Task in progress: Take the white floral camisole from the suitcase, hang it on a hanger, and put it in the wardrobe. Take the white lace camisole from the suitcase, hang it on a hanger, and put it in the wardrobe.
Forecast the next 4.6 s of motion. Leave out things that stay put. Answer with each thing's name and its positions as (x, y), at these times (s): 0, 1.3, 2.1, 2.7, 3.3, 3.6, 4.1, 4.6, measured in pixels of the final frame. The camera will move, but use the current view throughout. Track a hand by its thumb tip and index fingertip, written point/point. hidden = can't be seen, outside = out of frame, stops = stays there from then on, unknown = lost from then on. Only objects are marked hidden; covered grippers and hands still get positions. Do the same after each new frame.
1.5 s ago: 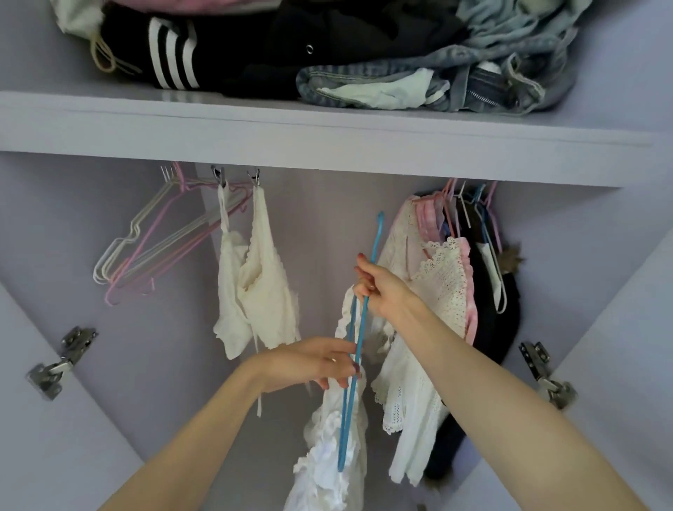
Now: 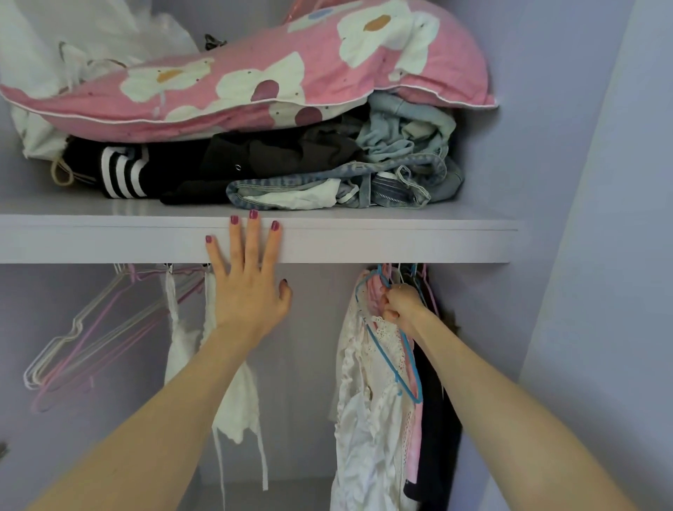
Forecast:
white floral camisole: (370, 432) (334, 500) stops
blue hanger: (391, 342) (367, 330) stops
left hand: (282, 282)/(272, 219) (290, 337)/(301, 302) outside outside outside outside outside unknown
right hand: (391, 299)/(382, 293) (405, 371)/(399, 367) unknown

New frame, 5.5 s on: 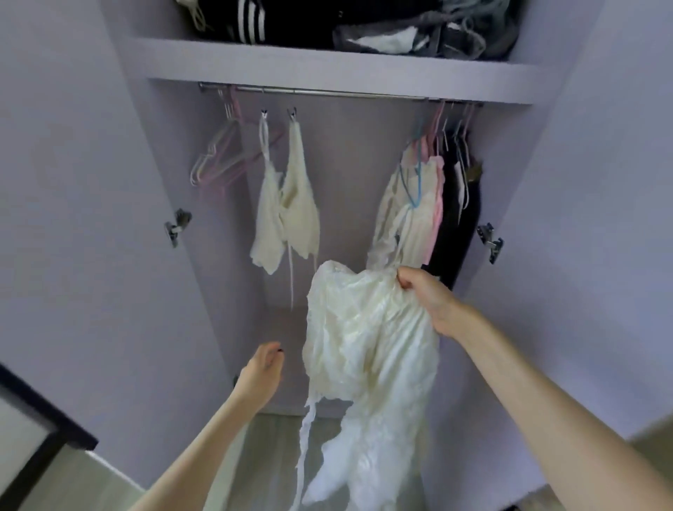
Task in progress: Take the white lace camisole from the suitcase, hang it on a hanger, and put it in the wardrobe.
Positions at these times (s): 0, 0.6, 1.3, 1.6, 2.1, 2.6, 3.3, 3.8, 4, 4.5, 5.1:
white lace camisole: (368, 369) (305, 265) (278, 251) (288, 253) (313, 252) (298, 256) (255, 260) (220, 240) (201, 241) (204, 245) (232, 244)
bright pink hanger: (231, 153) (231, 153) (231, 153) (231, 153) (231, 153) (231, 153) (231, 153) (231, 153) (223, 145) (251, 160) (299, 163)
left hand: (277, 354)/(280, 344) (260, 258)/(271, 263) (235, 203)/(253, 218) (261, 205)/(267, 207) (283, 244)/(290, 239) (300, 195)/(302, 199) (249, 192)/(253, 200) (203, 168)/(207, 170) (197, 172)/(200, 173) (198, 176)/(202, 177) (231, 174)/(234, 177)
right hand: (393, 282)/(405, 293) (309, 195)/(319, 197) (325, 205)/(314, 206) (317, 207)/(322, 208) (331, 203)/(336, 208) (318, 236)/(315, 230) (266, 201)/(259, 200) (227, 177)/(219, 175) (216, 154)/(215, 151) (248, 156)/(240, 152) (299, 153)/(295, 148)

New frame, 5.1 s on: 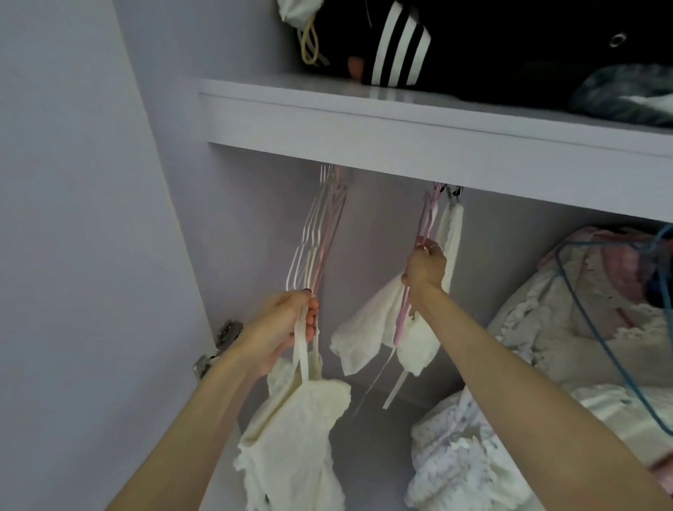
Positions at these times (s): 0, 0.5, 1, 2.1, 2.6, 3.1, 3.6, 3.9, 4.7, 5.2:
white lace camisole: (292, 437) (310, 451) (311, 464) (313, 474) (307, 466) (323, 468) (328, 463) (354, 459) (363, 487) outside
bright pink hanger: (417, 263) (414, 257) (418, 318) (448, 400) (439, 419) (457, 417) (475, 417) (451, 379) (428, 416) (460, 423)
left hand: (313, 296)/(319, 309) (324, 306)/(341, 324) (336, 328)/(350, 346) (318, 346)/(325, 356) (320, 342)/(331, 355) (316, 378)/(335, 363) (347, 374)/(351, 385) (350, 409)/(354, 418) (385, 406)/(390, 413) (454, 461)/(454, 457)
right hand: (420, 250)/(413, 237) (422, 235)/(415, 217) (424, 292)/(419, 286) (459, 346)/(455, 375) (452, 377)/(472, 397) (463, 350)/(477, 373) (488, 338)/(497, 361) (500, 333)/(493, 348) (416, 339)/(429, 339) (451, 354)/(447, 356)

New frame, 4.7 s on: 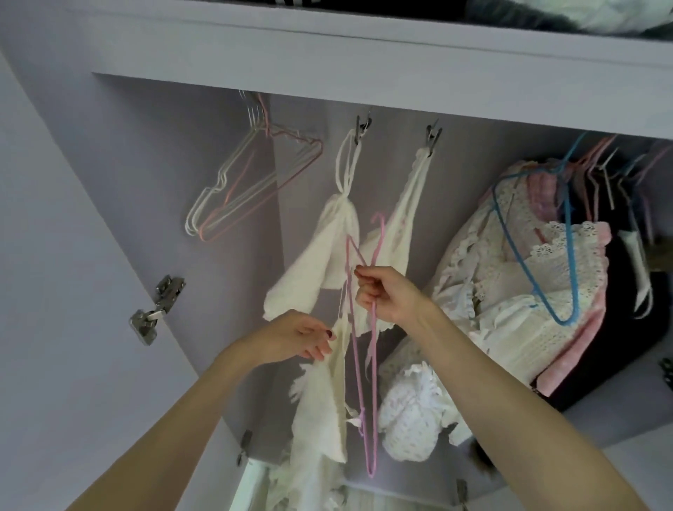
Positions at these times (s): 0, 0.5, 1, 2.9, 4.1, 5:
white lace camisole: (319, 411) (342, 433) (373, 441) (443, 357) (431, 362) (421, 393)
bright pink hanger: (364, 337) (388, 338) (457, 351) (549, 251) hidden hidden
left hand: (327, 335)/(333, 341) (387, 371)/(388, 368) (421, 376)/(422, 385) (447, 160)/(512, 83) (362, 408)/(367, 389) (336, 452)/(337, 433)
right hand: (355, 274)/(365, 272) (385, 282)/(382, 285) (457, 309)/(453, 321) (566, 194)/(566, 196) (406, 430)/(407, 419) (375, 441)/(378, 438)

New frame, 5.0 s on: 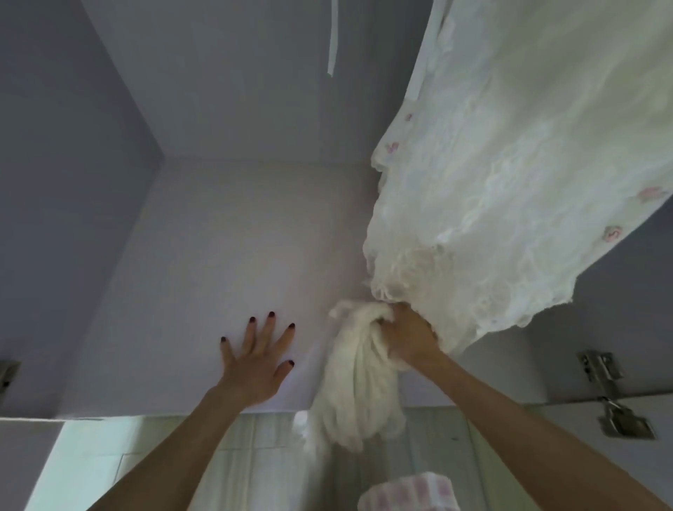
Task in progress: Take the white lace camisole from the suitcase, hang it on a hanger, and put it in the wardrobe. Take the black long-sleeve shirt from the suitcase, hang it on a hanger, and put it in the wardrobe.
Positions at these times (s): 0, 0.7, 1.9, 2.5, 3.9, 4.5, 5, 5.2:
white lace camisole: (473, 190) (472, 171) hidden hidden hidden hidden hidden hidden
right hand: (376, 318)/(380, 311) (356, 348)/(339, 308) unknown

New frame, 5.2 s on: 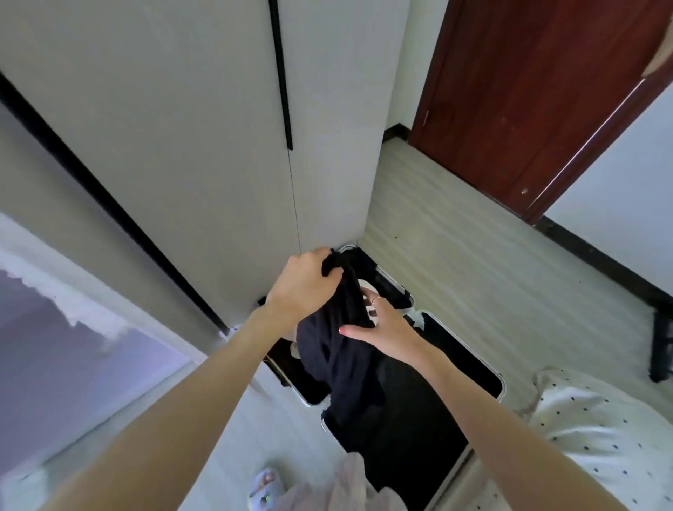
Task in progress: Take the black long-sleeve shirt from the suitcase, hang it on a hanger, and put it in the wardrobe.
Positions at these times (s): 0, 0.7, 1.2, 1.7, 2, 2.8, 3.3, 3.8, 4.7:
black long-sleeve shirt: (339, 342) outside outside outside outside outside outside outside outside
left hand: (337, 264)/(332, 272) outside unknown
right hand: (341, 329)/(348, 296) outside/(32, 504) outside outside outside outside outside outside outside

